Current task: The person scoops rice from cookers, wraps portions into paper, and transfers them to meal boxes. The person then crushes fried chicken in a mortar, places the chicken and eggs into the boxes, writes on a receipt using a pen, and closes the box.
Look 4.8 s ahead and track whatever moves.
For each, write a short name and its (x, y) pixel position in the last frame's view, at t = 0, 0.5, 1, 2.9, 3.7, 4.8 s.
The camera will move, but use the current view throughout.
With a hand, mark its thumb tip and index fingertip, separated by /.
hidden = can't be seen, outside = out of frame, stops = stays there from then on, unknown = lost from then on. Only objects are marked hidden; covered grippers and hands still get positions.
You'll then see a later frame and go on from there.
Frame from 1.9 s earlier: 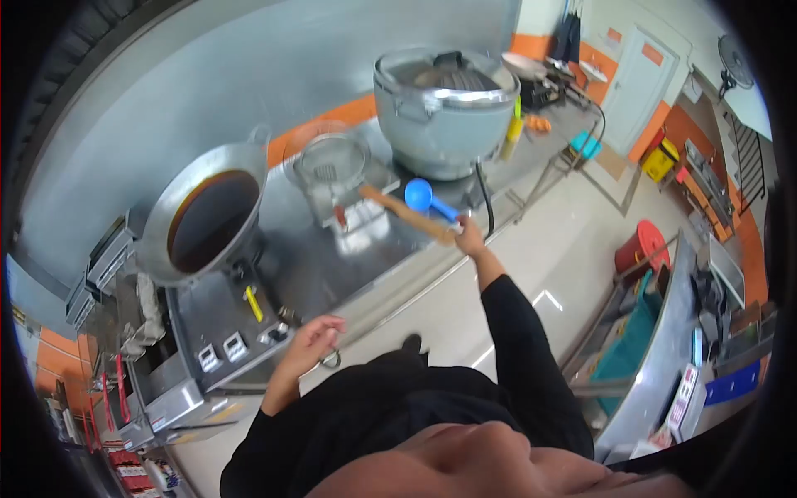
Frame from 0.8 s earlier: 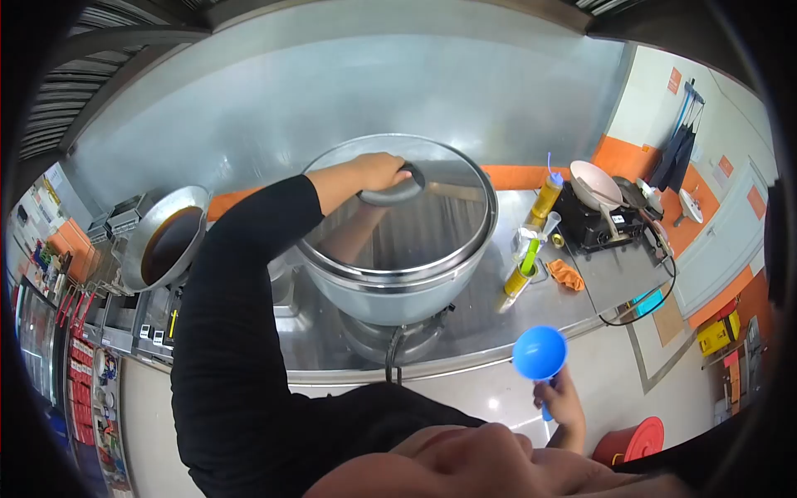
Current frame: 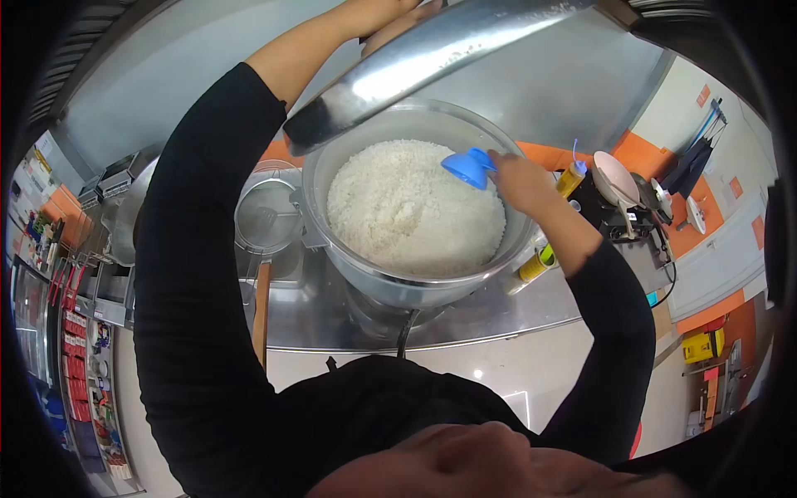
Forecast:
blue plastic rice scoop: (470, 168) (461, 190) (453, 212) (417, 254) (604, 263) (426, 333)
large steel rice cooker lid: (430, 60) (454, 100) (446, 116) (436, 134) (437, 188) (380, 248)
portion of white rice: hidden hidden hidden (405, 255) (603, 243) (406, 310)
left hand: outside (437, 18)/(421, 28) (446, 32)/(426, 40) (439, 32)/(421, 38) (460, 132)/(441, 127) (283, 191)/(277, 128)
right hand: (499, 175)/(494, 155) (472, 158)/(468, 151) (449, 182)/(447, 175) (439, 236)/(442, 242) (608, 276)/(598, 291) (432, 352)/(427, 355)

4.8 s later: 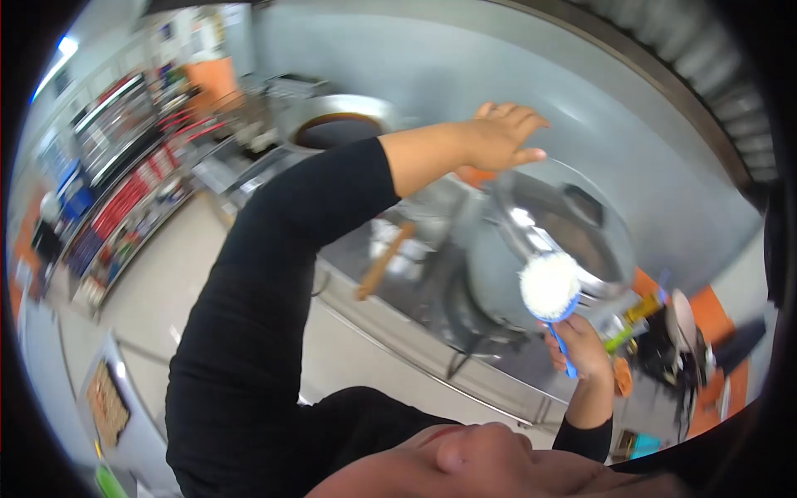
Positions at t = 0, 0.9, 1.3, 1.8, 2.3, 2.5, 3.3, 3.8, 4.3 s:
blue plastic rice scoop: (553, 306) (124, 203) (81, 218) (64, 230) (34, 271) (31, 274) (32, 254) (41, 242) (45, 230)
portion of white rice: (549, 283) (119, 200) (77, 217) (61, 230) (32, 271) (30, 274) (31, 250) (42, 238) (46, 227)
left hand: (536, 161)/(541, 129) (93, 309)/(90, 310) (88, 325)/(87, 327) (78, 310)/(79, 312) (78, 360)/(82, 365) (62, 356)/(65, 361) (44, 337)/(46, 340) (38, 273)/(39, 274) (53, 221)/(54, 217)
right hand: (551, 321)/(541, 327) (124, 207)/(127, 211) (82, 219)/(84, 224) (64, 231)/(66, 234) (34, 271)/(36, 274) (31, 275)/(33, 278) (31, 257)/(32, 258) (40, 244)/(41, 245) (44, 231)/(45, 232)

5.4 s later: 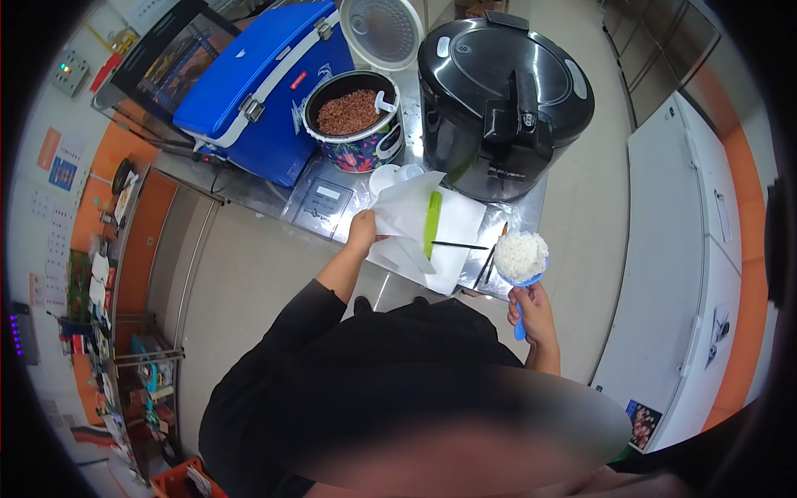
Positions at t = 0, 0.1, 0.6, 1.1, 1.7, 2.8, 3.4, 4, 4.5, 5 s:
blue plastic rice scoop: (522, 274) (514, 276) (468, 252) (355, 217) (324, 216) (311, 205) (313, 204) (446, 206) stops
portion of white rice: (521, 254) (511, 255) (457, 228) (328, 196) (300, 195) hidden hidden (281, 190) stops
white wrapping paper sheet: (403, 222) (396, 222) (340, 217) (319, 214) (328, 219) (318, 193) (316, 220) (320, 214) stops
white plastic rice paddle: (385, 103) (385, 103) (385, 103) (385, 103) (385, 103) (385, 103) (385, 103) (385, 103) (379, 106) (406, 159)
left hand: (371, 211)/(381, 214) (360, 211)/(370, 212) (296, 221)/(302, 218) (280, 229)/(274, 220) (301, 226)/(301, 200) (295, 231)/(291, 201) (296, 232)/(292, 201) (272, 217)/(285, 209) (279, 227)/(291, 217) (284, 230)/(290, 215)
right hand: (516, 287)/(514, 283) (507, 287)/(507, 283) (468, 270)/(468, 262) (363, 234)/(366, 229) (331, 230)/(336, 230) (316, 219)/(329, 214) (322, 212)/(336, 208) (458, 215)/(470, 219) (377, 100)/(387, 104) (410, 159)/(418, 164)

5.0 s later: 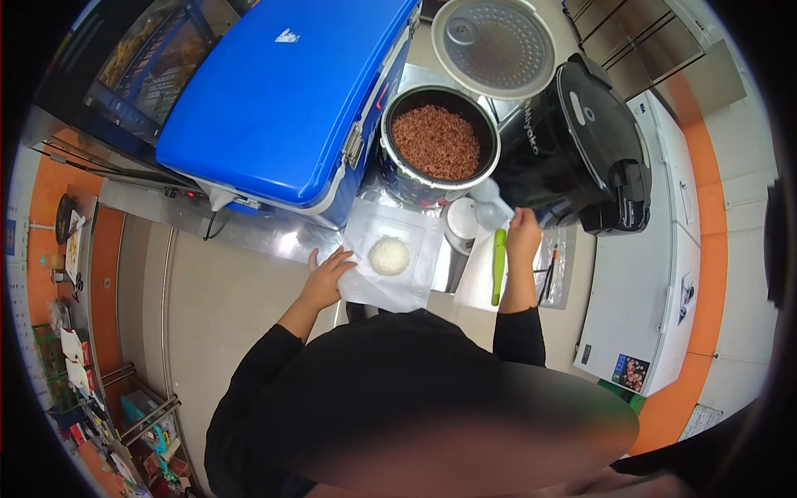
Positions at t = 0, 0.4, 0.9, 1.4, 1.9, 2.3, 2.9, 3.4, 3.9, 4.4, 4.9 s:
white wrapping paper sheet: (390, 259) (390, 259) (390, 259) (391, 259) (389, 249) (388, 243) (389, 248) (382, 253) (382, 259) (387, 259) (387, 245)
small white rice cooker lid: (493, 46) (491, 45) (441, 129) stops
left hand: (349, 286)/(355, 267) (354, 288)/(355, 268) (352, 293)/(355, 269) (341, 275)/(353, 271) (346, 247)/(342, 253) (393, 291)/(396, 264) (394, 285)/(393, 257) (385, 278)/(389, 254) (362, 261)/(374, 251) (364, 274)/(369, 262) (360, 245)/(359, 234)
right hand: (518, 210)/(522, 213) (515, 0)/outside (417, 186)/(415, 161) (404, 328)/(412, 286) (428, 259)/(431, 264) (421, 248)/(428, 243) (403, 234)/(402, 226) (398, 260)/(385, 244) (396, 275)/(389, 258) (404, 283)/(405, 276) (408, 257)/(410, 240)

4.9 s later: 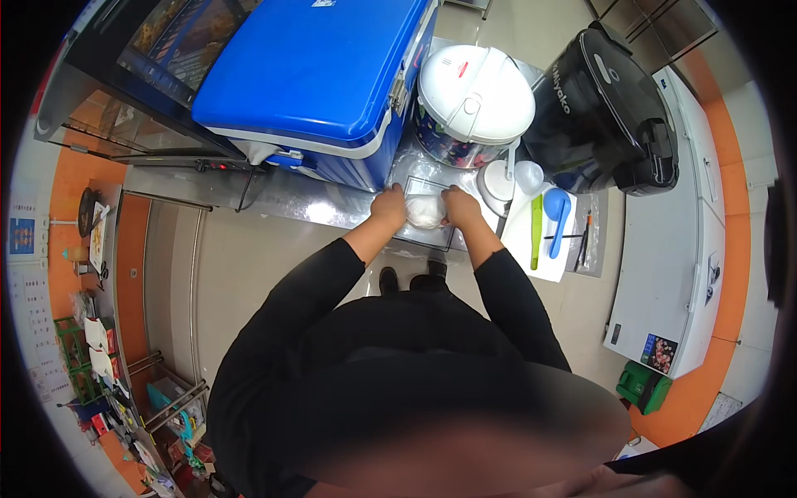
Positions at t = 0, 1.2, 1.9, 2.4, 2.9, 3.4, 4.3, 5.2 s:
white wrapping paper sheet: (425, 210) (401, 213) (189, 382) (141, 384) (105, 367) (108, 364) stops
left hand: (399, 209)/(397, 197) (385, 241)/(381, 220) (183, 388)/(186, 382) (138, 387)/(141, 387) (150, 416)/(151, 414) (106, 392)/(105, 391) (99, 377)/(101, 379) (94, 400)/(96, 397)
right hand: (447, 220)/(448, 202) (397, 204)/(405, 200) (183, 383)/(177, 377) (130, 383)/(137, 383) (105, 371)/(104, 364) (106, 366)/(104, 364) (111, 360)/(108, 359) (93, 386)/(96, 383)

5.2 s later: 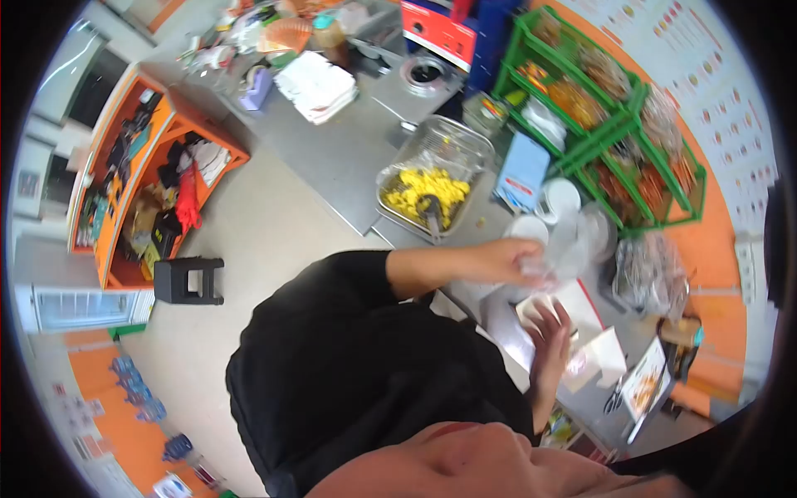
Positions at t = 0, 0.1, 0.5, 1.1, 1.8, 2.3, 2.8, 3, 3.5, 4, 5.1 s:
clear plastic glove: (560, 253) (534, 323) (524, 330) (517, 376) (551, 373) (569, 431) (564, 466) (562, 460) (570, 454) (568, 450) (576, 453)
left hand: (539, 274)/(538, 268) (522, 313)/(531, 311) (499, 314)/(500, 317) (522, 369)/(516, 354) (538, 402)/(546, 400) (533, 466)/(544, 466) (547, 450)/(548, 443) (553, 449)/(551, 444) (540, 464)/(553, 457) (543, 462)/(550, 461) (542, 466)/(543, 466)
right hand: (561, 328)/(555, 307) (558, 321)/(542, 291) (558, 331)/(558, 327) (527, 374)/(528, 375) (553, 383)/(559, 364) (571, 444)/(572, 414) (566, 487)/(581, 455) (543, 467)/(563, 459) (554, 472)/(568, 452) (549, 451)/(559, 444) (594, 461)/(611, 432)

